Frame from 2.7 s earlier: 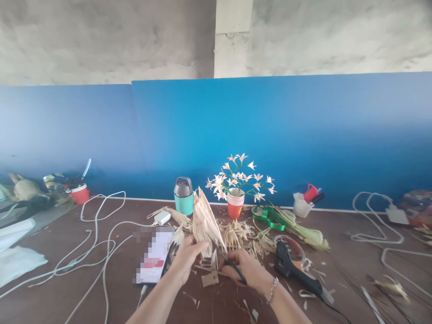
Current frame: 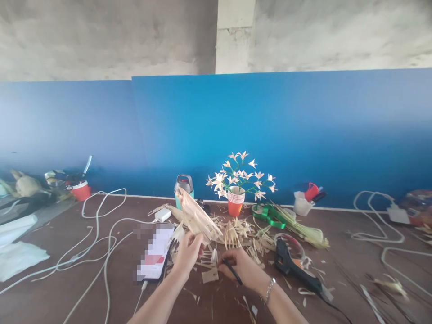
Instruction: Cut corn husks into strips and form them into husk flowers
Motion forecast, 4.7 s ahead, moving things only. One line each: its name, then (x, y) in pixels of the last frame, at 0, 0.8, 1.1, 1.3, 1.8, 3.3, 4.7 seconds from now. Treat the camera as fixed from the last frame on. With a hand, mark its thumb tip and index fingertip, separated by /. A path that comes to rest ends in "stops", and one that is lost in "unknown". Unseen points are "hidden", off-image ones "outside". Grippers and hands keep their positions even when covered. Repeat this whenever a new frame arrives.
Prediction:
dried pale corn husk: (196, 217) (197, 221) (198, 222) (198, 223) (198, 224) (186, 216) (193, 223)
left hand: (204, 236)/(204, 241) (205, 239)/(205, 246) (208, 240)/(208, 249) (208, 239)/(209, 248) (211, 237)/(212, 249) (195, 230)/(191, 228) (203, 234)/(198, 235)

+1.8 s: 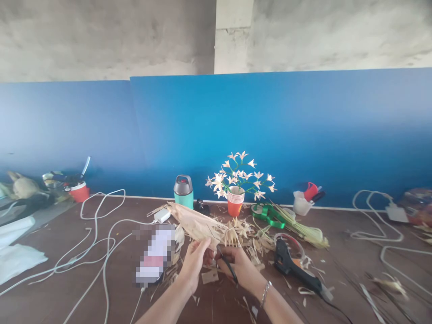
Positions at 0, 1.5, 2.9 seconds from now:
dried pale corn husk: (198, 224) (185, 216) (192, 223)
left hand: (211, 237)/(212, 249) (194, 231)/(191, 228) (202, 235)/(198, 235)
right hand: (215, 264)/(215, 265) (220, 274)/(218, 275) (216, 271)/(215, 272)

